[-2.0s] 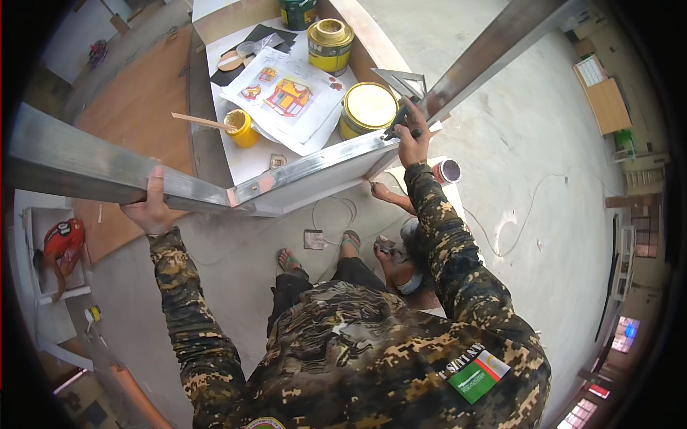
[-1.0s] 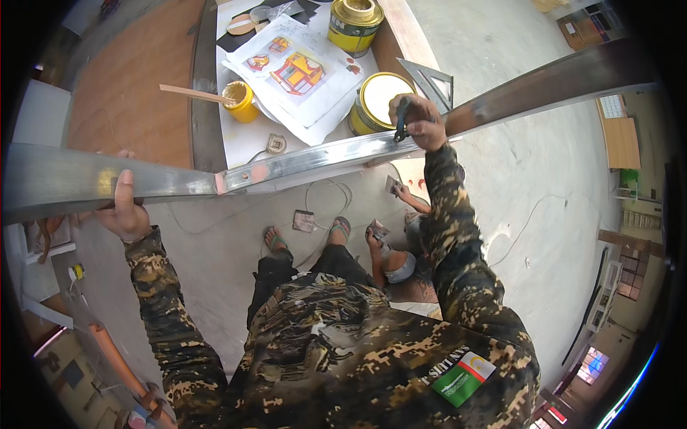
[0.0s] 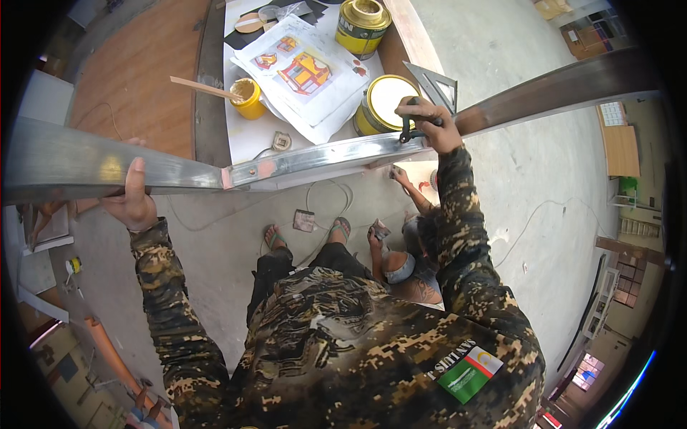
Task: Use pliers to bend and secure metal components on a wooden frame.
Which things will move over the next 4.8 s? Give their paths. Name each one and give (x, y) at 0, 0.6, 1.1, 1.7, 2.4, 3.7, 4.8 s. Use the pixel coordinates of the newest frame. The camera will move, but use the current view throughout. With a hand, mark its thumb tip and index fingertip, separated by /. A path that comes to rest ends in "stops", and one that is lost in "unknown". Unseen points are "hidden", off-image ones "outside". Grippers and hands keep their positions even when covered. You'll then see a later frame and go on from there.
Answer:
blue-handled pliers: (408, 122) (411, 121) (417, 149) (403, 167) (361, 175) (379, 166) (395, 175)
left hand: (136, 164)/(114, 142) (137, 159)/(115, 138) (139, 161)/(116, 137) (168, 210)/(116, 216) (353, 191)/(349, 184) (333, 169)/(324, 146) (337, 170)/(323, 148)
right hand: (420, 128)/(402, 117) (418, 123)/(410, 125) (436, 149)/(454, 135) (430, 185)/(433, 172) (357, 182)/(349, 187) (376, 187)/(369, 166) (408, 195)/(390, 190)

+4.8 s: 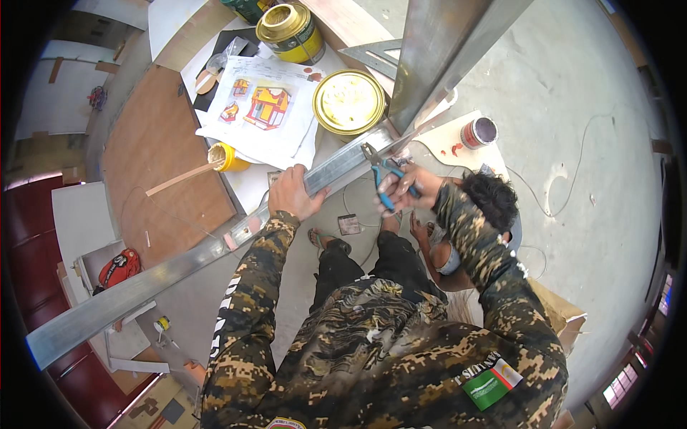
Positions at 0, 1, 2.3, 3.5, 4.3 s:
blue-handled pliers: (382, 173) (382, 177) (344, 172) (373, 175) (342, 170)
right hand: (405, 189)/(383, 190) (397, 203)/(373, 189) (334, 198)/(325, 170) (384, 203)/(366, 198) (330, 194)/(326, 170)

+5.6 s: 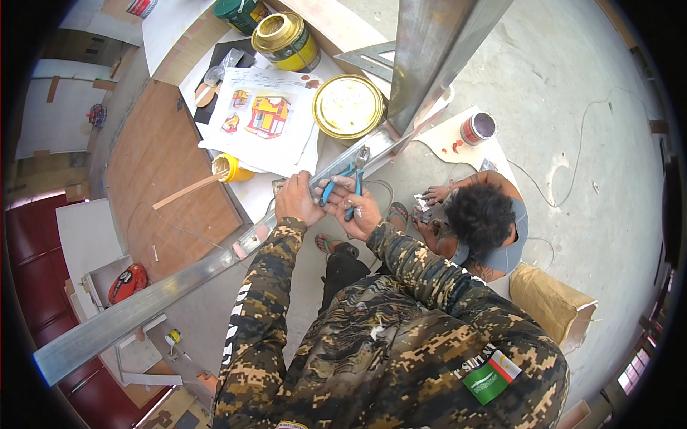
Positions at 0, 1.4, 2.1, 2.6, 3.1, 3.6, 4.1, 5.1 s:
blue-handled pliers: (350, 175) (347, 175) (367, 176) (361, 175) (365, 179) (366, 178) (361, 177) (352, 173)
right hand: (342, 205)/(335, 180) (339, 198)/(331, 185) (373, 202)/(359, 196) (361, 203)/(354, 194) (366, 206)/(356, 199) (374, 199)/(365, 197) (357, 204)/(349, 196) (344, 196)/(339, 187)

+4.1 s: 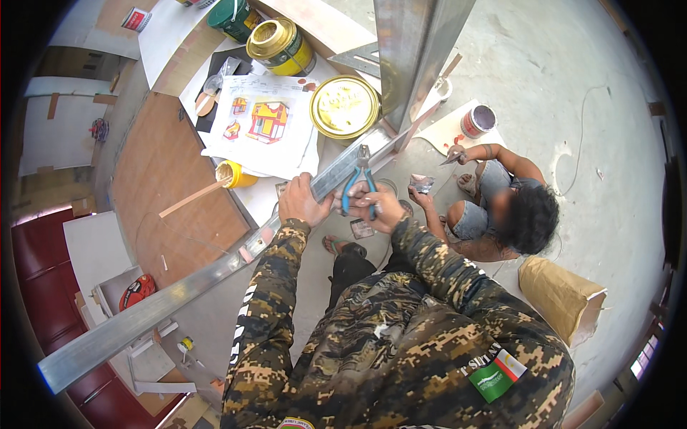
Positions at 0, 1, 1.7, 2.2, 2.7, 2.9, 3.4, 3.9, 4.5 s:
blue-handled pliers: (361, 176) (352, 173) (362, 176) (386, 167) (353, 175) (357, 173) (368, 175) (383, 168) (354, 175)
right hand: (359, 203)/(350, 195) (345, 196)/(340, 187) (363, 201)/(354, 194) (405, 181)/(395, 184) (348, 199)/(342, 191) (357, 199)/(349, 191) (374, 203)/(363, 197) (403, 180)/(393, 182) (351, 198)/(346, 189)

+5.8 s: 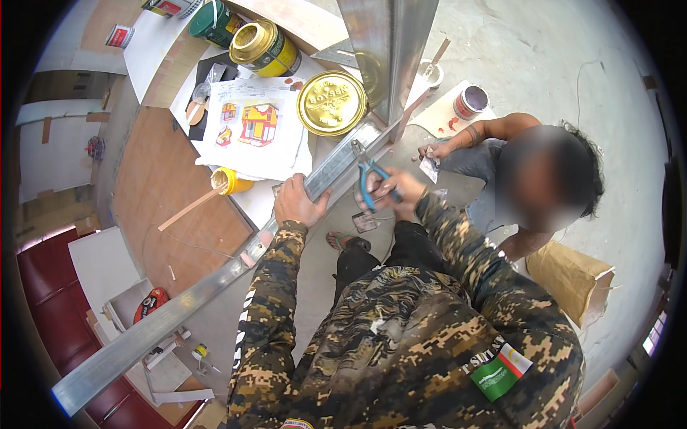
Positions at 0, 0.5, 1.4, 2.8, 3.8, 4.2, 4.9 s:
blue-handled pliers: (368, 169) (363, 182) (346, 169) (382, 161) (371, 169) (363, 171) (347, 173)
right hand: (381, 192)/(372, 188) (375, 201)/(367, 197) (345, 194)/(331, 181) (405, 172)/(393, 175) (388, 185)/(377, 186) (375, 194)/(366, 192) (349, 194)/(340, 190)

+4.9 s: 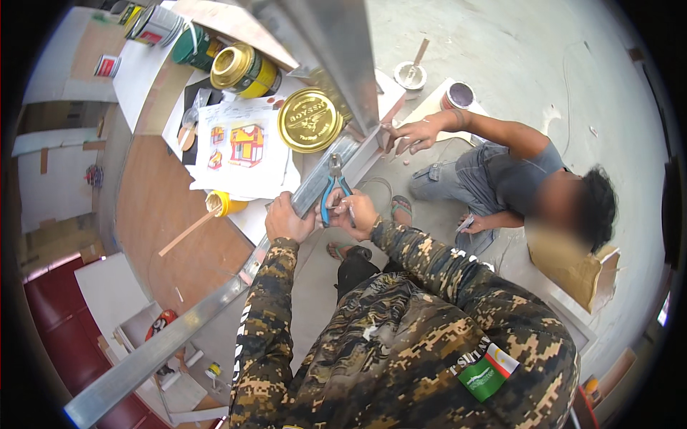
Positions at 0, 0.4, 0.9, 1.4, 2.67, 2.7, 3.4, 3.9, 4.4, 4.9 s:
blue-handled pliers: (335, 184) (353, 179) (327, 179) (361, 170) (275, 142) (273, 141) (307, 259) (393, 231) (433, 256) (417, 198)
left hand: (313, 209)/(290, 197) (313, 205)/(288, 195) (305, 212)/(288, 194) (314, 204)/(289, 194) (300, 210)/(288, 190) (299, 211)/(287, 191) (303, 199)/(278, 190) (323, 180)/(300, 165) (342, 166)/(321, 154) (339, 173)/(318, 156)
right hand: (339, 205)/(330, 201) (365, 197)/(355, 198) (322, 204)/(316, 197) (378, 177)/(370, 184) (282, 179)/(256, 170) (270, 168)/(244, 158) (325, 278)/(311, 280) (397, 247)/(400, 242) (423, 262)/(432, 268) (413, 209)/(415, 211)

